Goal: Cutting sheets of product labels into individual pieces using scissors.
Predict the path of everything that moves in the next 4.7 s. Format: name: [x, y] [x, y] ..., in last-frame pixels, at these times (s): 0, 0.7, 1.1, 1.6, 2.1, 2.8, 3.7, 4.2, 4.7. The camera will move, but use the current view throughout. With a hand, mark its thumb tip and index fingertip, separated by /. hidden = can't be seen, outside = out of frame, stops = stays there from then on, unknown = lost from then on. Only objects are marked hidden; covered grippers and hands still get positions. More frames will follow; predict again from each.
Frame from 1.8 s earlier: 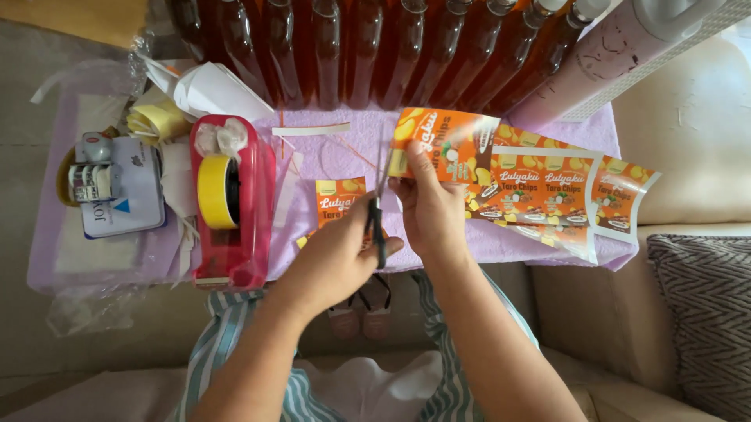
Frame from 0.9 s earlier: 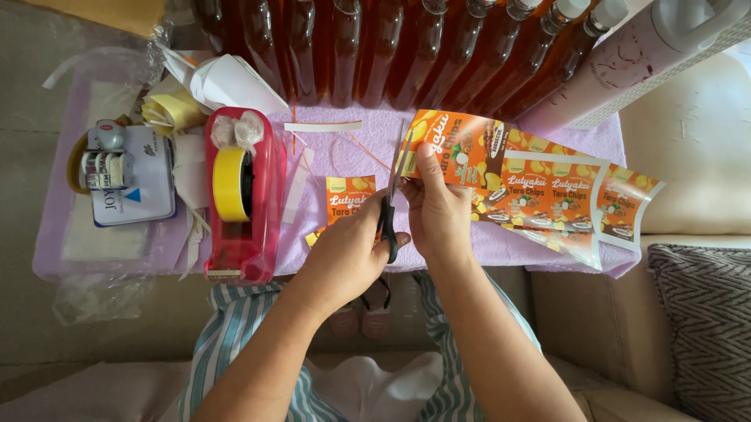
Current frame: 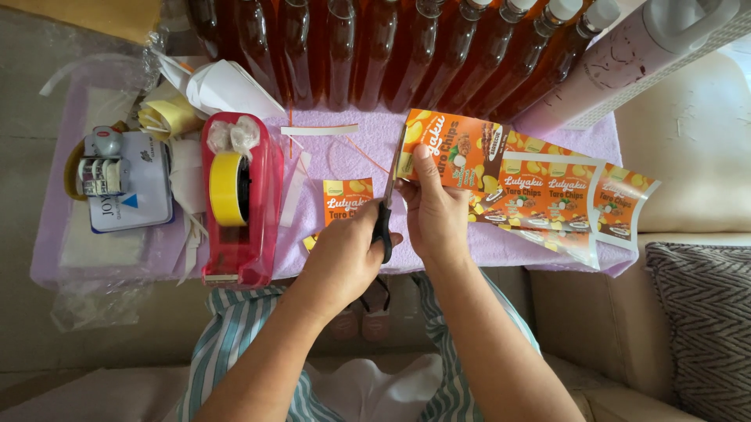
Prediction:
black-handled scissors: [385, 203] [377, 197] [378, 196] [374, 192] [328, 162] [319, 143] [302, 145] [385, 193] [392, 197]
single orange taro chips label: [452, 150] [437, 160] [437, 159] [431, 164] [474, 157] [480, 192] [480, 192] hidden hidden
single orange taro chips label: [346, 205] [346, 205] [346, 205] [346, 205] [346, 205] [368, 191] [415, 145] [472, 141] [475, 144]
left hand: [398, 238]/[386, 214] [396, 231]/[380, 207] [393, 230]/[378, 214] [391, 228]/[376, 213] [338, 200]/[324, 185] [343, 175]/[322, 153] [363, 168]/[335, 145] [415, 234]/[389, 183] [413, 234]/[390, 183]
right hand: [420, 147]/[422, 143] [399, 160]/[404, 153] [399, 161]/[404, 151] [396, 169]/[403, 159] [478, 149]/[457, 151] [398, 169]/[420, 142] [408, 174]/[410, 177] [426, 154]/[424, 152] [422, 155]/[420, 153]

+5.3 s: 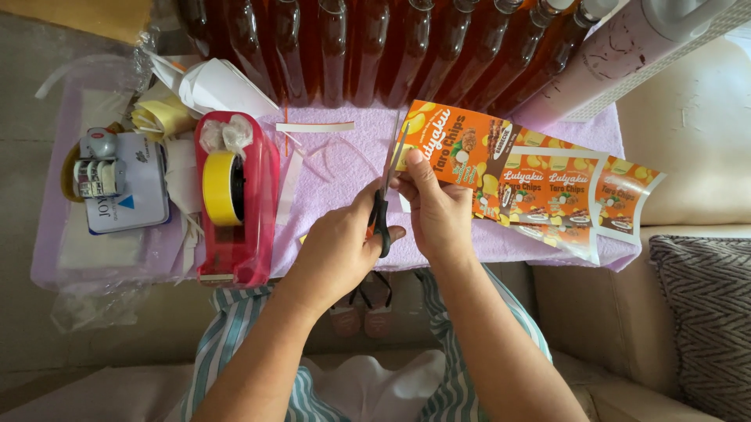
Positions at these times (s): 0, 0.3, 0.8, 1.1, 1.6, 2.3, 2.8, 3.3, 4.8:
black-handled scissors: [383, 196] [381, 195] [381, 196] [380, 196] [371, 192] [367, 187] [362, 187] [343, 191] [289, 152]
single orange taro chips label: [455, 144] [455, 145] [456, 146] [453, 147] [434, 156] [427, 160] [423, 161] [466, 171] [480, 181]
single orange taro chips label: [351, 248] [351, 248] [351, 248] [351, 248] [351, 248] [351, 248] [351, 248] [351, 248] [367, 188]
left hand: [404, 234]/[382, 183] [402, 232]/[382, 182] [395, 232]/[380, 188] [395, 232]/[381, 194] [390, 226]/[371, 189] [386, 226]/[372, 196] [384, 225]/[369, 205] [330, 226]/[323, 200] [334, 181]/[294, 135]
right hand: [413, 154]/[411, 152] [413, 156]/[411, 153] [411, 156]/[411, 153] [409, 158]/[410, 153] [390, 165]/[392, 163] [384, 171]/[385, 172] [384, 170]/[385, 171] [452, 149]/[429, 153] [379, 191]/[384, 167]

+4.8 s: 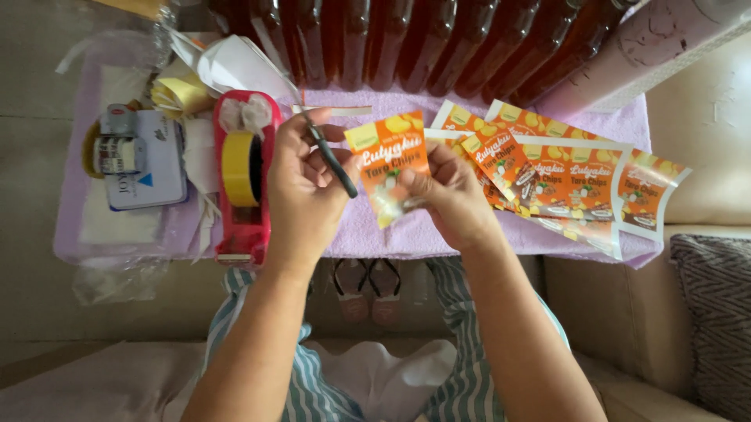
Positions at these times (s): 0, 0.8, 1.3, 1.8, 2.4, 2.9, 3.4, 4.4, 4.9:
black-handled scissors: [312, 129] [317, 127] [291, 127] [372, 141] [411, 180] [406, 180] [408, 181] [404, 174] [405, 175]
single orange taro chips label: [392, 166] [393, 128] [407, 140] [453, 151] [474, 150] [472, 150] [472, 151] [460, 155] [461, 155]
left hand: [356, 161]/[318, 112] [382, 161]/[343, 114] [350, 150]/[311, 112] [402, 175]/[381, 130] [420, 220]/[398, 204] [413, 221]/[396, 204] [418, 222]/[399, 205] [415, 215]/[401, 196] [413, 214]/[404, 196]
right hand: [400, 173]/[405, 150] [422, 164]/[421, 161] [439, 157]/[441, 160] [423, 147]/[429, 140] [441, 145]/[445, 139] [438, 145]/[442, 139] [438, 148]/[439, 143] [426, 151]/[427, 147] [426, 151]/[428, 149]

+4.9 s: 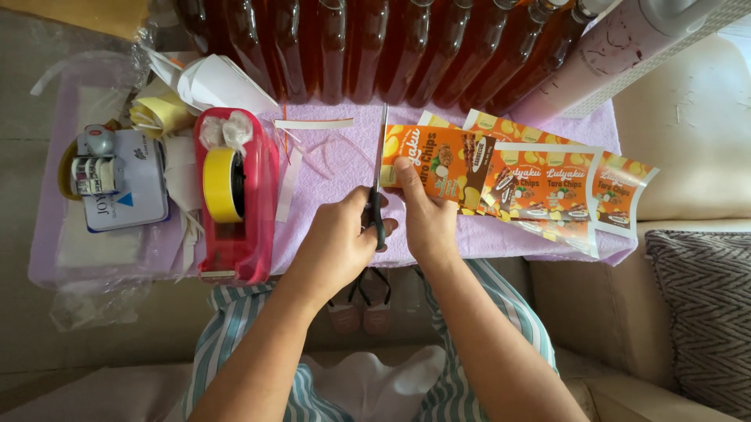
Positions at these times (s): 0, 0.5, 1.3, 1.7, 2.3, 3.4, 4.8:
black-handled scissors: [375, 190] [352, 183] [361, 178] [381, 179] [381, 179] [381, 179] [350, 194]
single orange taro chips label: [435, 165] [470, 162] [481, 167] [462, 170] [492, 168] [356, 125] [334, 146]
sheet of four orange labels: [514, 184] [514, 184] [514, 184] [514, 184] [514, 184] [514, 184] [565, 176]
left hand: [391, 225]/[382, 208] [340, 218]/[323, 197] [332, 209]/[331, 204] [414, 186]/[404, 162] [458, 175]/[458, 167] [316, 137]/[328, 114] [342, 198]/[333, 179]
right hand: [402, 162]/[404, 160] [455, 151]/[439, 159] [455, 199]/[505, 147] [453, 203]/[479, 164] [491, 175]/[533, 134] [451, 206]/[444, 196] [417, 203]/[434, 197]

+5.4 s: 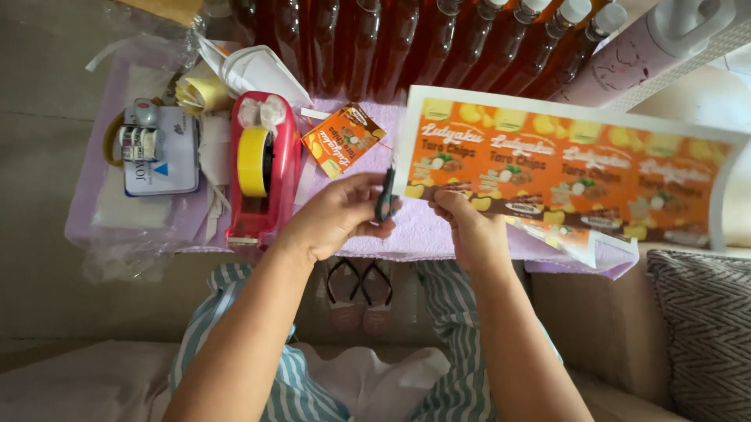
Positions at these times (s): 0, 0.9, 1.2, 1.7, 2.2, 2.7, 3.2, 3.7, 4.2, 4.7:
black-handled scissors: [388, 188] [417, 190] [420, 187] [418, 183] [418, 183] [419, 185] [411, 182] [409, 183] [407, 187] [401, 176]
sheet of four orange labels: [563, 168] [584, 152] [581, 149] [579, 151] [586, 150] [590, 151] [576, 157] [579, 162] [578, 159] [556, 165]
white paper margin strip: [406, 141] [434, 116] [435, 114] [433, 115] [434, 115] [435, 112] [413, 122] [412, 121] [413, 121] [390, 136]
left hand: [391, 208]/[398, 180] [429, 233]/[413, 189] [431, 227]/[419, 182] [431, 222]/[417, 179] [417, 223]/[408, 191] [419, 221]/[412, 195] [414, 216]/[404, 194] [415, 216]/[406, 195] [413, 216]/[406, 194] [410, 209]/[394, 156]
right hand: [438, 195]/[446, 191] [467, 150]/[467, 147] [465, 145]/[463, 139] [464, 147]/[460, 140] [465, 143]/[462, 136] [465, 143]/[461, 135] [448, 152]/[448, 141] [450, 152]/[451, 141] [446, 150]/[449, 138] [420, 158]/[432, 144]

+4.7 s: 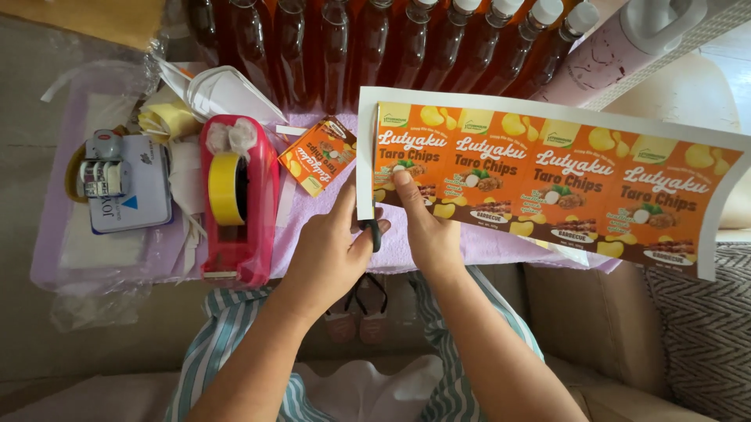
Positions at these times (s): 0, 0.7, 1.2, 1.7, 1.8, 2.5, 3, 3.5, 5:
black-handled scissors: [373, 205] [365, 187] [362, 189] [357, 196] [357, 195] [360, 195] [405, 217] [400, 216] [396, 216]
sheet of four orange labels: [535, 179] [520, 183] [517, 180] [511, 173] [522, 168] [515, 141] [516, 149] stops
white paper margin strip: [365, 152] [353, 168] [350, 165] [356, 181] [354, 183] [283, 201] stops
left hand: [391, 228]/[370, 173] [389, 221]/[360, 152] [384, 223]/[356, 154] [383, 214]/[358, 162] [382, 205]/[365, 173] [400, 234]/[377, 189] [429, 253]/[415, 200] [419, 247]/[408, 198] [405, 246]/[398, 214]
right hand: [398, 173]/[410, 157] [383, 189]/[392, 172] [386, 185]/[394, 168] [385, 186]/[395, 169] [391, 182]/[405, 164] [474, 155]/[464, 165] [469, 167]/[455, 168] [459, 171]/[459, 155] [455, 171]/[456, 158]

